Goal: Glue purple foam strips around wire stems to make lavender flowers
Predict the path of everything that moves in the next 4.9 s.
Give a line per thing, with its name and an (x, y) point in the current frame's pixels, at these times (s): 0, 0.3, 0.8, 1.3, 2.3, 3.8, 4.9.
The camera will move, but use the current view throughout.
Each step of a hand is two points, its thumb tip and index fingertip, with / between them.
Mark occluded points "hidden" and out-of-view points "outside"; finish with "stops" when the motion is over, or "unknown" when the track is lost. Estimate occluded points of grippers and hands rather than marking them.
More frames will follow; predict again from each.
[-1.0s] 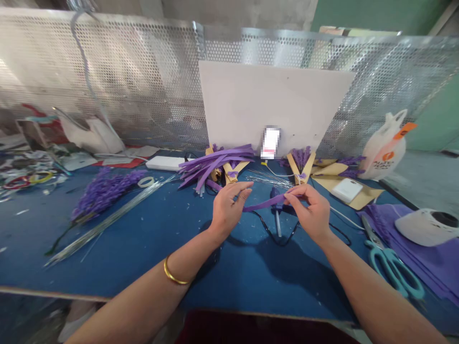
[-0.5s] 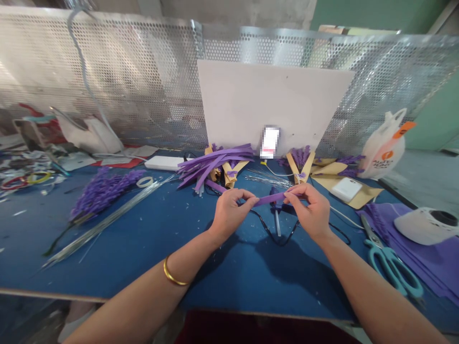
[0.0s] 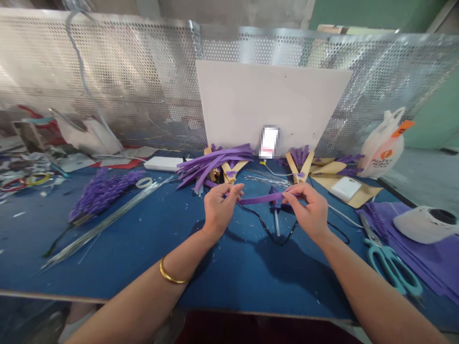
purple foam strip: (245, 202) (252, 198) (244, 202) (245, 204) (246, 204) (262, 204) (265, 208)
left hand: (241, 185)/(243, 197) (252, 194)/(251, 199) (242, 187)/(241, 185) (247, 191)/(241, 193) (249, 191)/(251, 194) (260, 205)/(262, 207) (265, 209)/(267, 211)
right hand: (287, 194)/(288, 197) (288, 193)/(289, 197) (288, 193)/(289, 196) (286, 194)/(287, 197) (286, 194)/(286, 197) (282, 201)/(282, 203) (273, 212)/(274, 213)

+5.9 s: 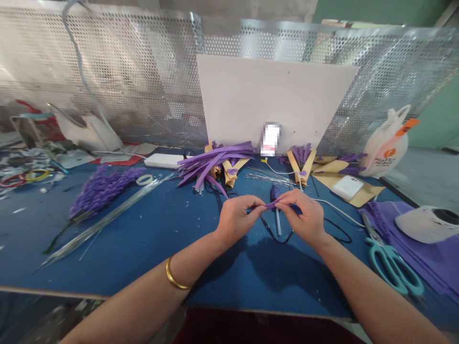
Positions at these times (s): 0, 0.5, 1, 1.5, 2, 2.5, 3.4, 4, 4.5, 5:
purple foam strip: (267, 205) (265, 201) (263, 192) (262, 180) (250, 184) (232, 183) (221, 174) (217, 173) stops
blue hot glue gun: (275, 196) (275, 196) (275, 196) (275, 196) (275, 196) (275, 196) (279, 200) (279, 200) (268, 211) (266, 212)
left hand: (265, 207)/(266, 211) (261, 202)/(261, 205) (250, 191)/(250, 193) (224, 171)/(220, 179) (221, 169)/(223, 175) (248, 191)/(249, 194) (245, 190)/(246, 189) (240, 183)/(238, 187) (240, 185)/(239, 191) (242, 185)/(241, 192)
right hand: (279, 205)/(280, 207) (291, 194)/(290, 197) (320, 172)/(323, 176) (319, 174)/(321, 177) (288, 186)/(286, 184) (264, 216)/(258, 200) (293, 209)/(284, 198) (275, 205)/(272, 204) (265, 221)/(268, 219) (263, 222)/(267, 220)

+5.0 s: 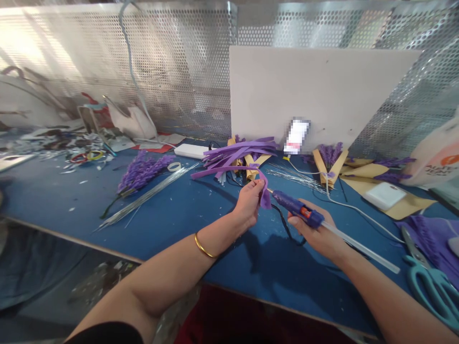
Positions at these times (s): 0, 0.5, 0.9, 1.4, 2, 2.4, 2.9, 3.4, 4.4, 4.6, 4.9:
purple foam strip: (240, 167) (240, 167) (240, 168) (239, 167) (239, 167) (239, 167) (238, 167) (235, 166) (232, 165) stops
left hand: (267, 180)/(265, 187) (266, 180)/(265, 188) (267, 180)/(265, 187) (266, 179)/(265, 186) (267, 179)/(264, 185) (266, 178)/(264, 184) (267, 178)/(263, 184) (265, 176)/(261, 183) (262, 174)/(258, 180) stops
right hand: (287, 219)/(291, 218) (288, 218)/(293, 218) (287, 219)/(293, 219) (287, 217)/(294, 219) (287, 217)/(294, 219) (288, 217)/(296, 220) (287, 219)/(294, 221) (286, 221)/(296, 225) (286, 225)/(295, 228) (285, 225)/(295, 229) (284, 228)/(294, 232)

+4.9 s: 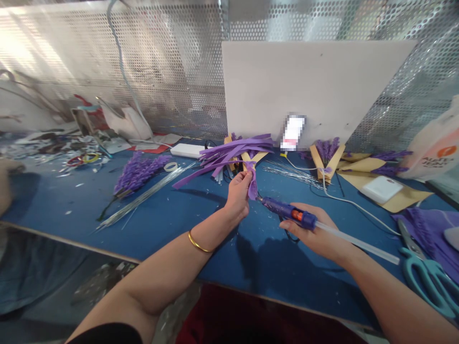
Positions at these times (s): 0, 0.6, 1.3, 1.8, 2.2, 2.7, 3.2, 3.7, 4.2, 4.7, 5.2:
purple foam strip: (224, 163) (221, 163) (230, 168) (236, 181) (237, 183) (235, 188) (237, 197) stops
blue hot glue gun: (289, 212) (286, 213) (298, 192) stops
left hand: (255, 170)/(251, 177) (252, 170)/(248, 176) (265, 176)/(258, 179) (276, 187)/(268, 186) (277, 188)/(269, 187) (290, 199)/(283, 199) (286, 197)/(285, 199) stops
right hand: (279, 225)/(290, 228) (277, 225)/(290, 227) (308, 200)/(303, 190) (295, 193)/(300, 192) (301, 190)/(305, 189) (305, 190)/(306, 192) (303, 191)/(303, 194) (299, 193)/(301, 194) (295, 196)/(297, 199) stops

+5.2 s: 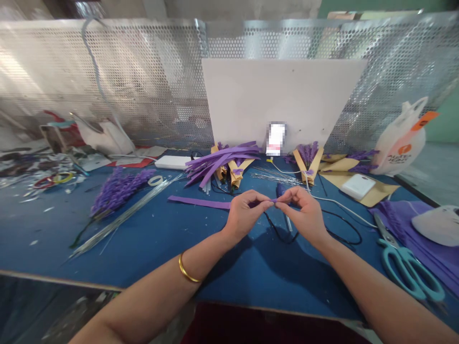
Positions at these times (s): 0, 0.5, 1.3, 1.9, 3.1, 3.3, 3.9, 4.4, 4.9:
purple foam strip: (225, 205) (225, 206) (227, 207) (226, 210) (227, 224) (227, 224) (224, 229) stops
left hand: (273, 203)/(271, 204) (273, 204)/(271, 204) (272, 204)/(270, 209) (270, 202)/(270, 207) (274, 208)/(271, 214) (273, 209)/(271, 214) (274, 206)/(272, 212) (277, 210)/(275, 216) (275, 211)/(273, 217)
right hand: (277, 203)/(282, 200) (274, 205)/(281, 204) (273, 208)/(282, 205) (279, 202)/(278, 195) (282, 197)/(284, 197) (286, 194)/(289, 195) (298, 186)/(290, 187) (283, 196)/(281, 196) (292, 189)/(288, 193)

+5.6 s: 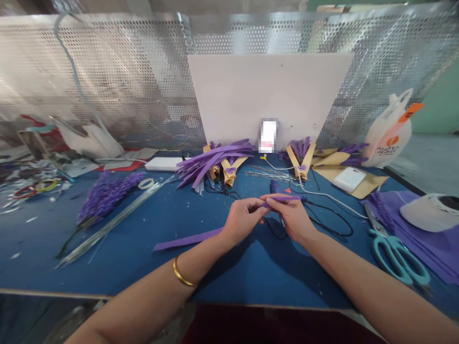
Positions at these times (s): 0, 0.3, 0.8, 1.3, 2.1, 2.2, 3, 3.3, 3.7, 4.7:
purple foam strip: (219, 231) (219, 230) (217, 231) (212, 234) (208, 238) (208, 237) (197, 243) (268, 203) stops
right hand: (265, 202)/(263, 199) (278, 188)/(276, 190) (284, 183)/(279, 189) (294, 173)/(277, 183) (283, 184)/(281, 187) (283, 184)/(280, 188) (264, 203)/(263, 203) (275, 191)/(274, 192) (282, 186)/(284, 186) (267, 199)/(267, 200)

